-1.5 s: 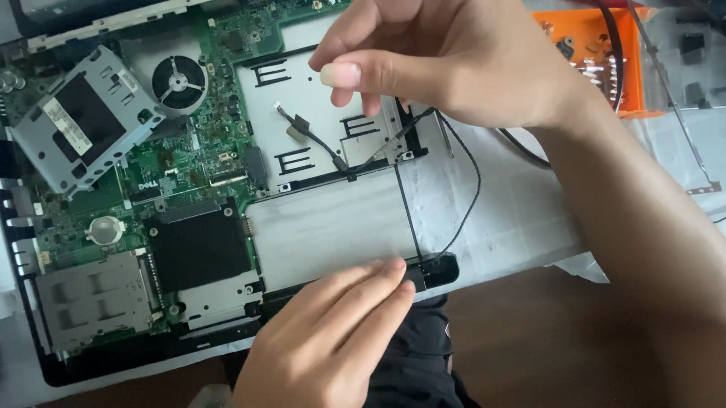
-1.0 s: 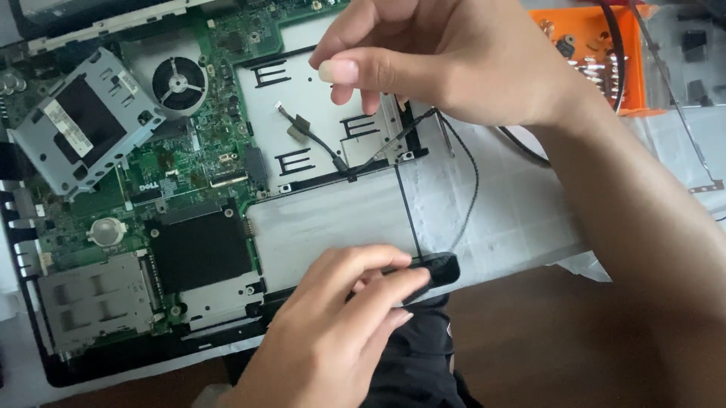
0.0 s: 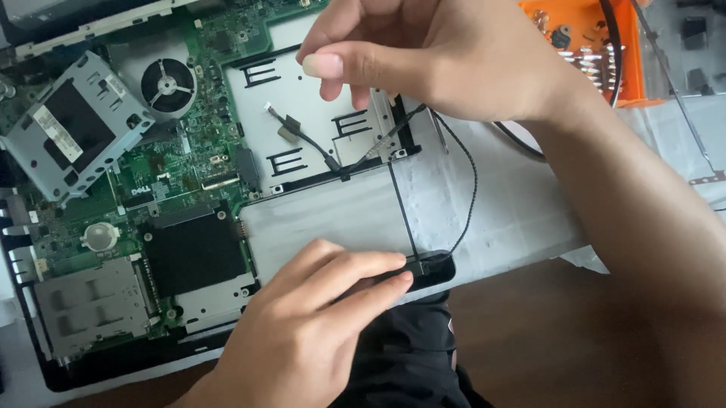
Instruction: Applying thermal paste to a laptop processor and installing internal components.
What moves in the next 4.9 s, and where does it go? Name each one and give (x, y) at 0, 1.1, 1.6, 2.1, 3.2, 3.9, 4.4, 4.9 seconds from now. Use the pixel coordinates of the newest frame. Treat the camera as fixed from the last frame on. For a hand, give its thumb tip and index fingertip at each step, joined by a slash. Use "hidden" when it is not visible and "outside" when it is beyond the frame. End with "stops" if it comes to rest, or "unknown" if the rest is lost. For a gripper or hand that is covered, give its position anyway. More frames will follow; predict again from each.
black laptop speaker with twisted cable: (408, 270) (408, 271) (401, 271) (395, 271) (424, 263) (424, 264) (422, 260) (399, 280)
left hand: (369, 290)/(406, 277) (404, 297)/(415, 277) (373, 276)/(398, 258) (365, 275)/(385, 265) (390, 278)/(394, 266) (398, 286)/(399, 271) (378, 277)/(396, 262) (432, 126)/(469, 108)

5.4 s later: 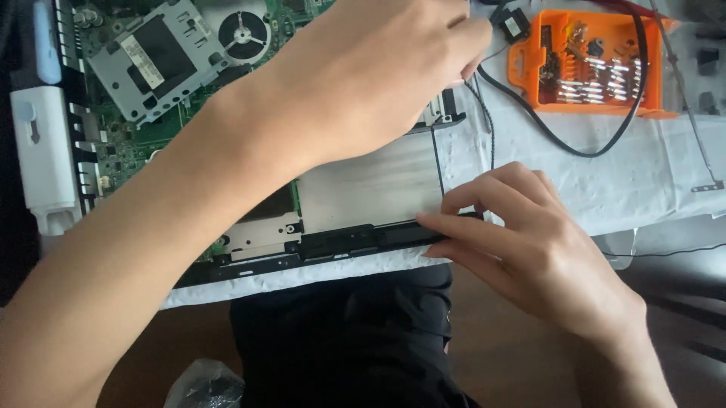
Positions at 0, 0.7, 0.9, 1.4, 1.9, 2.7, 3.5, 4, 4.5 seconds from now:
black laptop speaker with twisted cable: (420, 232) (438, 226) (434, 228) (424, 224) (416, 221) (416, 223) (438, 220) (435, 223) (431, 219)
second black laptop speaker with connector lead: (428, 59) (428, 59) (428, 59) (428, 59) (428, 59) (428, 59) (428, 59) (394, 97) (405, 56)
left hand: (448, 56)/(445, 71) (427, 36)/(414, 53) (420, 64)/(413, 69) (398, 103)/(421, 98) (364, 147)/(376, 102) (401, 242)/(397, 224) (375, 219)/(406, 216) (404, 239)/(413, 206) (425, 238)/(418, 211)
right hand: (434, 246)/(423, 215) (459, 232)/(439, 204) (454, 233)/(435, 207) (441, 234)/(423, 210) (437, 227)/(415, 210) (443, 237)/(429, 216) (494, 179)/(507, 145) (501, 182)/(514, 113) (483, 221)/(457, 178)

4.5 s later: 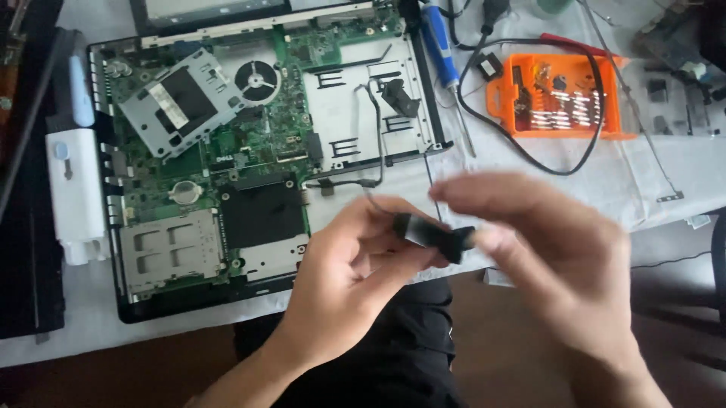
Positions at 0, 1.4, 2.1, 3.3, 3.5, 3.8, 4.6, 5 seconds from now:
black laptop speaker with twisted cable: (432, 236) (408, 241) (406, 246) (411, 242) (409, 241) (408, 242) (407, 239) (403, 239)
second black laptop speaker with connector lead: (399, 97) (390, 113) stops
left hand: (428, 253)/(420, 230) (344, 222)/(351, 234) (358, 246)/(364, 255) (350, 237)/(356, 242) (348, 232)/(355, 235) (355, 238)/(355, 238) (353, 240)/(366, 241) (352, 239)/(364, 229)
right hand: (477, 235)/(452, 200) (440, 253)/(432, 244) (453, 259)/(433, 249) (446, 253)/(437, 232) (450, 245)/(435, 229) (451, 243)/(435, 229) (437, 248)/(437, 233) (437, 242)/(438, 234)

